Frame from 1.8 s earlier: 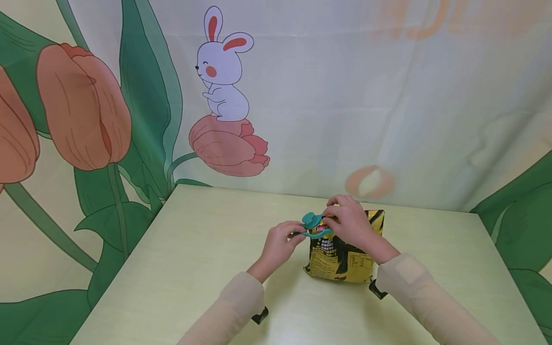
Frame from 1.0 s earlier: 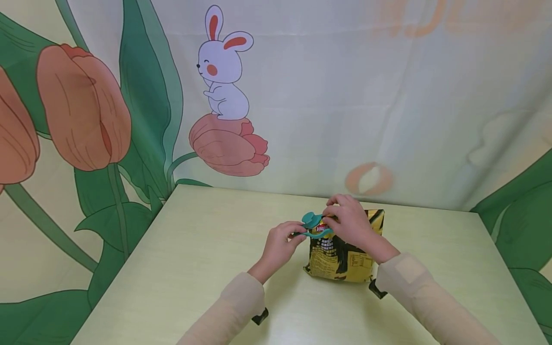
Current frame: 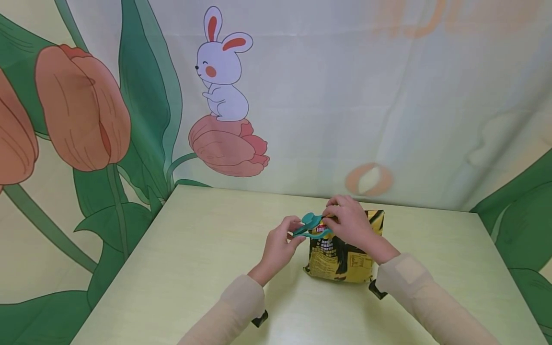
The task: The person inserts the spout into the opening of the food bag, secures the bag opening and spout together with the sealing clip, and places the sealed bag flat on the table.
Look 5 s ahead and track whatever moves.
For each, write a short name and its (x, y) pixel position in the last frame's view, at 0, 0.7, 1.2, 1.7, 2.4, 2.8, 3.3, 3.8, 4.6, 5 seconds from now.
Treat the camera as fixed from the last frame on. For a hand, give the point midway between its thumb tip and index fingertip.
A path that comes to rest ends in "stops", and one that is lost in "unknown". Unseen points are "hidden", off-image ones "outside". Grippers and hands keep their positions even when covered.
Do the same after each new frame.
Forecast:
left hand: (295, 223) (296, 219) (296, 219) (297, 219) (297, 219) (297, 219) (304, 216) stops

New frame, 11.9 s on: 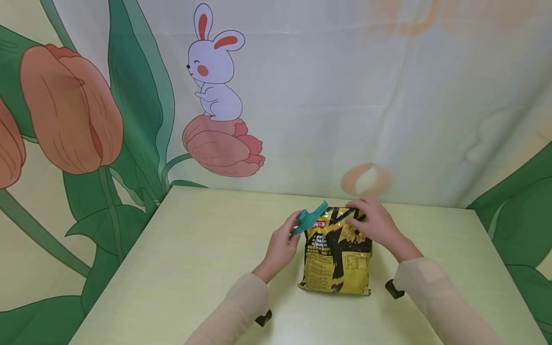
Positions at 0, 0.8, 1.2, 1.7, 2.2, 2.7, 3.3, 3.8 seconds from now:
yellow and black snack bag: (337, 250) (335, 253) (334, 255) (331, 258) (328, 263) stops
teal sealing clip with spout: (309, 219) (308, 218) (307, 218) (307, 220) (304, 225) (302, 228) stops
left hand: (292, 216) (295, 221) (296, 224) (297, 228) (295, 233) (294, 236) (298, 239) (296, 241)
right hand: (331, 209) (333, 211) (331, 215) (328, 216) (326, 221) (326, 226) (325, 231) (325, 232)

